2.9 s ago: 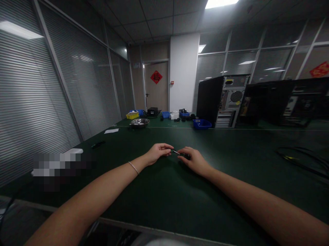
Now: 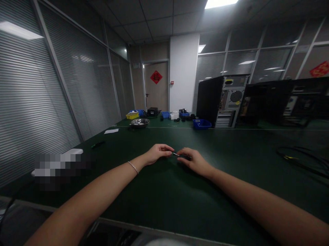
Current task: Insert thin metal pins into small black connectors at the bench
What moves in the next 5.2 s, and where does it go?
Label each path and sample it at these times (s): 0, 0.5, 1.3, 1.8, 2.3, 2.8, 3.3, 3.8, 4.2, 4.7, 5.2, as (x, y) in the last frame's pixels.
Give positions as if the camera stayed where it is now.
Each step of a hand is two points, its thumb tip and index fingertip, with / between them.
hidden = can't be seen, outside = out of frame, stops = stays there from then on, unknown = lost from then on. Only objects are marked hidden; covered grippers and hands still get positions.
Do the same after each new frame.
left hand: (171, 154)/(174, 150) (173, 156)/(175, 151) (172, 154)/(173, 150) (172, 153)/(173, 149) (171, 151)/(172, 147) (171, 151)/(171, 145) (172, 153)/(172, 149) (171, 154)/(172, 146) stops

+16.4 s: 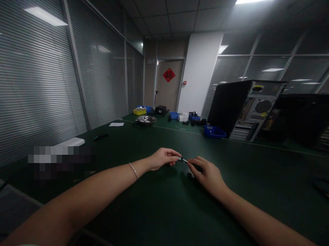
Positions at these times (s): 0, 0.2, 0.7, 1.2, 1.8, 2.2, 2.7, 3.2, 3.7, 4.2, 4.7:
thin metal tool with black handle: (193, 165) (193, 165) (194, 166) (193, 168) (193, 171) (195, 172) (195, 168) (193, 171) stops
right hand: (190, 164)/(186, 163) (189, 166)/(186, 161) (189, 170)/(185, 164) (189, 170)/(184, 166) (189, 172)/(185, 169) (190, 172)/(185, 170) (191, 168)/(188, 168) (190, 172)/(186, 171) stops

